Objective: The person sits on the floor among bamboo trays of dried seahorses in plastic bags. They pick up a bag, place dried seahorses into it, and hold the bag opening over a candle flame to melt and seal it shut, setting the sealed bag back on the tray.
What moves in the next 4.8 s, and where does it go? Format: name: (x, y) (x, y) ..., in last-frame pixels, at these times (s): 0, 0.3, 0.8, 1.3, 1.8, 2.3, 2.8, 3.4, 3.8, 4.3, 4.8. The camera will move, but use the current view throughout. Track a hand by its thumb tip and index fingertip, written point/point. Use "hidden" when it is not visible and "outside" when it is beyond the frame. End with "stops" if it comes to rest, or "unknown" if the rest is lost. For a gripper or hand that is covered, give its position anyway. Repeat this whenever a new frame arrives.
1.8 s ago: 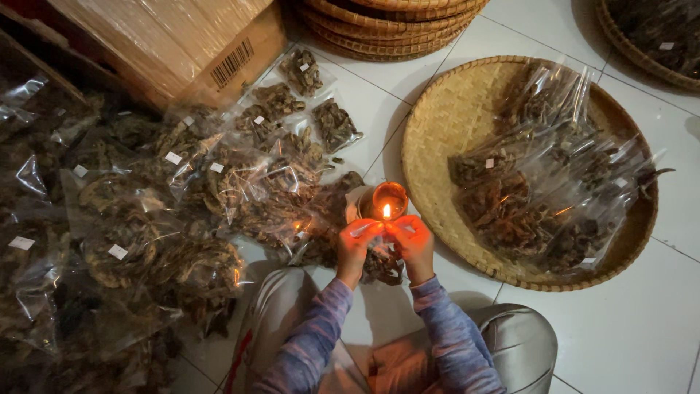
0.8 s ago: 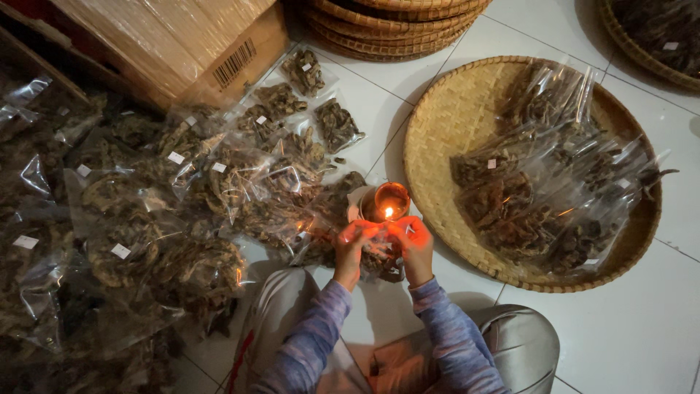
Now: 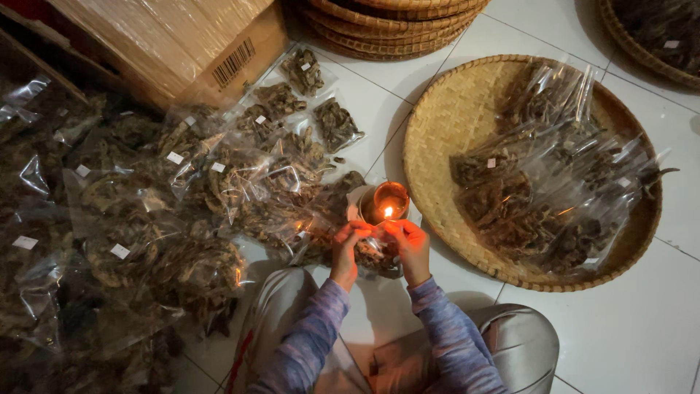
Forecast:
small clear plastic bag of dried seahorses: (377, 253) (377, 253) (373, 249) (369, 246) (386, 247) (375, 347) outside (487, 368) (498, 372) (491, 367) (489, 376)
left hand: (364, 232)/(366, 230) (362, 237)/(366, 236) (356, 233)/(358, 232) (350, 228)/(352, 228) (360, 222)/(362, 222) (373, 317)/(374, 319) (424, 368)/(425, 367) (467, 336)/(461, 332) (474, 344)/(467, 337) stops
right hand: (390, 224)/(383, 224) (390, 228)/(384, 226) (389, 224)/(380, 227) (385, 220)/(375, 224) (400, 213)/(392, 216) (387, 337)/(389, 329) (464, 374)/(458, 371) (511, 338)/(506, 337) (521, 343)/(514, 340) (513, 345)/(506, 345) (514, 347)/(506, 344)

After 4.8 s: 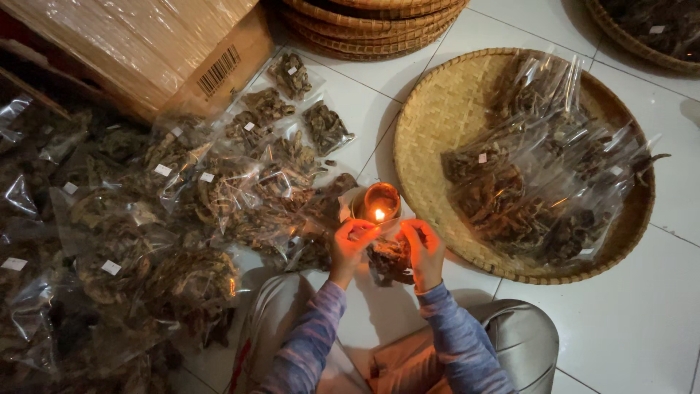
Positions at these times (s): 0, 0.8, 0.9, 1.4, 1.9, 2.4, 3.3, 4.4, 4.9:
right hand: (408, 228)/(403, 227) (404, 229)/(400, 226) (404, 228)/(400, 225) (405, 229)/(402, 226) (406, 224)/(403, 220) (409, 229)/(407, 225) (419, 231)/(416, 230) (425, 230)/(422, 228) (427, 232)/(424, 231)

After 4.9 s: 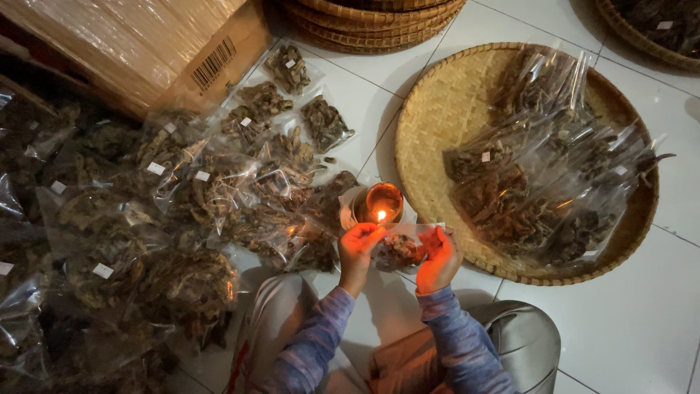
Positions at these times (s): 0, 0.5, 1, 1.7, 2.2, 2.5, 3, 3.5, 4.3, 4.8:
small clear plastic bag of dried seahorses: (400, 250) (398, 252) (399, 251) (360, 268) hidden hidden hidden hidden hidden hidden
small clear plastic bag of dried seahorses: (514, 216) (514, 216) (514, 216) (514, 216) (514, 216) (532, 216) (537, 211) (417, 260) (393, 265) (379, 271)
left hand: (379, 231)/(380, 229) (381, 232)/(381, 230) (384, 236)/(383, 232) (344, 266)/(341, 261) (100, 359)/(86, 363) (105, 344)/(84, 357) (299, 297)/(290, 287) (422, 304)/(399, 254) (399, 294)/(391, 248) (394, 270)/(384, 241)
right hand: (444, 231)/(441, 231) (445, 234)/(441, 235) (446, 231)/(451, 227) (433, 257)/(436, 256) (579, 222)/(600, 217) (531, 214)/(594, 205) (519, 216)/(540, 206) (418, 288)/(427, 249) (394, 284)/(391, 252) (389, 266)/(389, 247)

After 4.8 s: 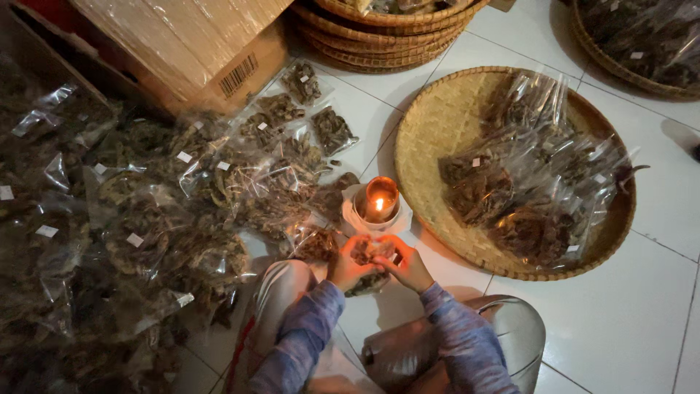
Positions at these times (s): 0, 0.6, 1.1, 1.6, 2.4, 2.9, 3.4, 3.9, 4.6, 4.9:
small clear plastic bag of dried seahorses: (370, 268) (374, 268) (372, 272) (383, 275) (380, 266) (375, 266) (375, 258) (376, 253) stops
left hand: (382, 264)/(374, 237) (379, 256)/(376, 243) (365, 240)/(373, 240) (365, 252)/(373, 239) (376, 241)/(370, 219) (372, 223)/(355, 208) (373, 214)/(353, 208) stops
right hand: (378, 260)/(379, 243) (389, 249)/(386, 251) (387, 245)/(379, 246) (397, 241)/(387, 237) (408, 246)/(392, 238) (384, 230)/(381, 230) (384, 216)/(382, 218) (384, 213)/(386, 215) stops

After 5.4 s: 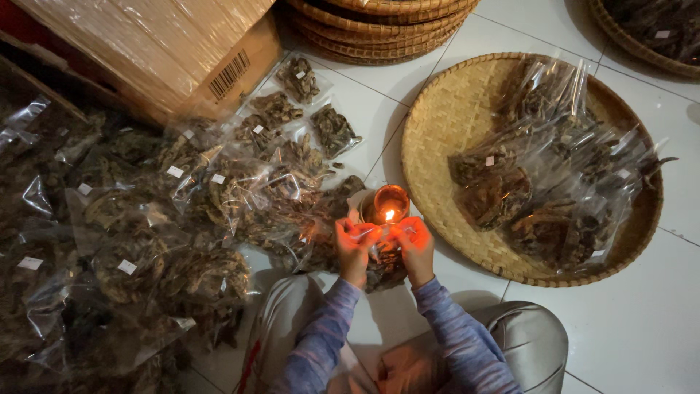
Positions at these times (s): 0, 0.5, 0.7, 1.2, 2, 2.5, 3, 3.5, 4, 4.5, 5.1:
small clear plastic bag of dried seahorses: (385, 264) (381, 259) (380, 256) (380, 254) (377, 251) (376, 253) (374, 255) (380, 257) (384, 259) (399, 259) (397, 253)
left hand: (375, 230)/(355, 228) (370, 231)/(350, 228) (368, 232)/(351, 229) (364, 232)/(352, 224) (360, 236)/(355, 223) (356, 236)/(353, 227) (355, 238)/(347, 233) (377, 241)/(364, 237) (371, 238)/(359, 234) (383, 230)/(363, 221) (382, 223)/(360, 220)
right hand: (397, 228)/(398, 229) (394, 225)/(394, 226) (395, 224)/(395, 225) (396, 222)/(397, 222) (392, 223)/(392, 224) (390, 223)/(389, 226) (388, 224)/(390, 227) (386, 250)/(388, 238) (410, 238)/(408, 226) (414, 223)/(410, 225) (414, 222)/(409, 224)

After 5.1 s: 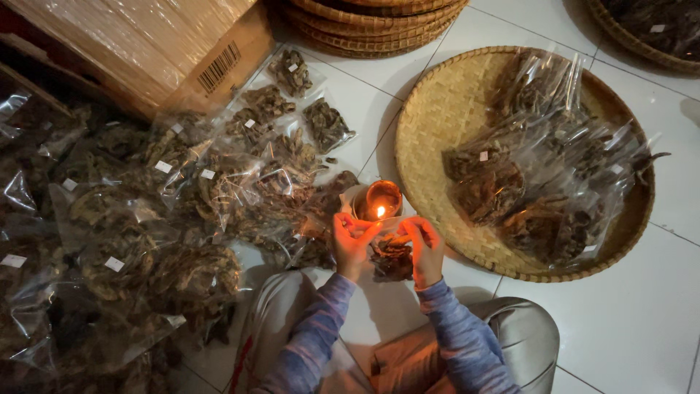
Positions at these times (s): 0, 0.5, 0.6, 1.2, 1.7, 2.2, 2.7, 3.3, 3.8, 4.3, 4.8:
small clear plastic bag of dried seahorses: (392, 256) (392, 253) (392, 253) (394, 252) (396, 251) (398, 250) (400, 249) (403, 247) (406, 245) stops
right hand: (409, 225)/(404, 227) (412, 225)/(407, 224) (412, 225)/(407, 224) (416, 226)/(411, 225) (419, 226)/(415, 225) (425, 227)/(420, 226) (429, 227)/(423, 226) (439, 226)/(432, 227) (441, 226)/(432, 229) stops

